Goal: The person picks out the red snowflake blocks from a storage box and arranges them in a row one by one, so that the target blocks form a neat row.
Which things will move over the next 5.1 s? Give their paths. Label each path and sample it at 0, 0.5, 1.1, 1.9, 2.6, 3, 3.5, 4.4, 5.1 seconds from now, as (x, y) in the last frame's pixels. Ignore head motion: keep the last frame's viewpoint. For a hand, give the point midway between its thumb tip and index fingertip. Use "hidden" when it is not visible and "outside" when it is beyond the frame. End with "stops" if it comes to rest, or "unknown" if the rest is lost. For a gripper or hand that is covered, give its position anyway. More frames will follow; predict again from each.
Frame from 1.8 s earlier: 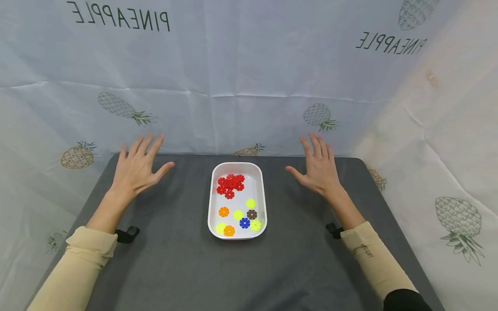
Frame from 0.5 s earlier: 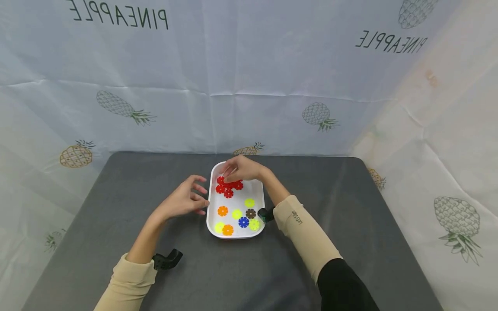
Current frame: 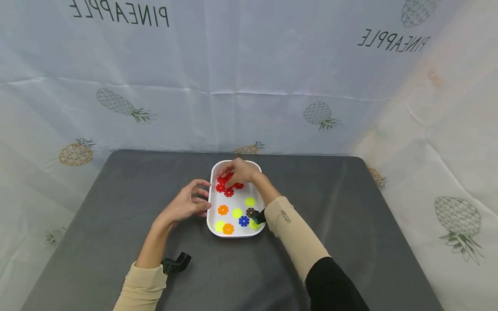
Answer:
red snowflake block: hidden hidden hidden hidden (224, 180) (219, 181) (219, 181) (219, 180) (237, 158)
right hand: (220, 182) (221, 184) (220, 184) (221, 182) (220, 181) (217, 180) (217, 182) (218, 184) (234, 161)

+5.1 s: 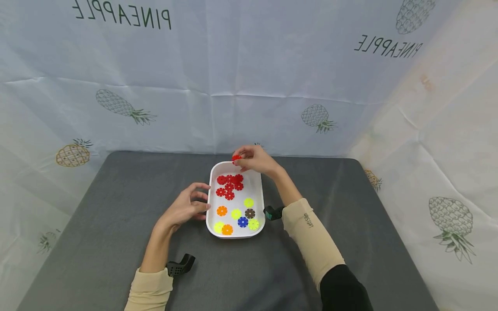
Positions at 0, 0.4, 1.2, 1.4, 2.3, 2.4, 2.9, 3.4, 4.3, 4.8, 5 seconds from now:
red snowflake block: (237, 159) (260, 157) (283, 174) (285, 176) stops
right hand: (233, 162) (256, 158) (284, 173) (285, 174) (277, 165) (272, 162) (245, 163) (227, 172) (219, 183) stops

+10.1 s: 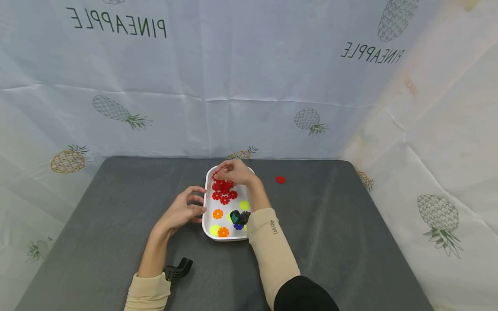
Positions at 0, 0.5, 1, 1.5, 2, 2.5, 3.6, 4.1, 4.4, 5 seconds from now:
red snowflake block: (216, 176) (246, 156) (281, 168) (288, 180) stops
right hand: (215, 176) (245, 154) (281, 165) (288, 176) (288, 174) (269, 162) (215, 183) (215, 184) (214, 186) (209, 190)

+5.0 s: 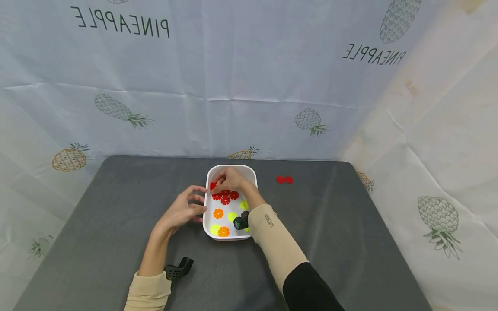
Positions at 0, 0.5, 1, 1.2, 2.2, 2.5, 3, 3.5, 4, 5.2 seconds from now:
red snowflake block: (213, 185) (213, 184) (212, 186) (216, 183) (270, 165) (288, 170) (298, 181) stops
right hand: (210, 190) (210, 191) (211, 189) (216, 185) (269, 164) (289, 169) (299, 179) (296, 174) (268, 163) (215, 189)

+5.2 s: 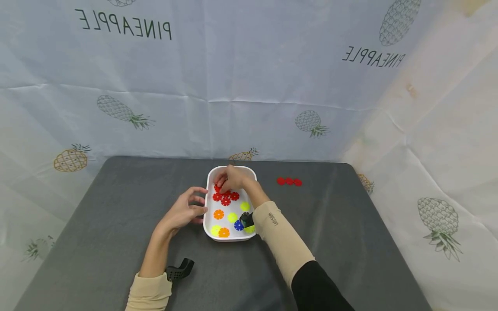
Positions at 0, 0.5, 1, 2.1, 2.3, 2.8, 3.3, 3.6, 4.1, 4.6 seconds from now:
red snowflake block: (218, 187) (217, 187) (217, 187) (217, 191) (217, 189) (228, 172) (261, 165) (269, 176) (272, 181) (271, 181)
right hand: (215, 190) (214, 189) (215, 190) (215, 193) (215, 191) (226, 172) (260, 164) (270, 174) (272, 177) (260, 164)

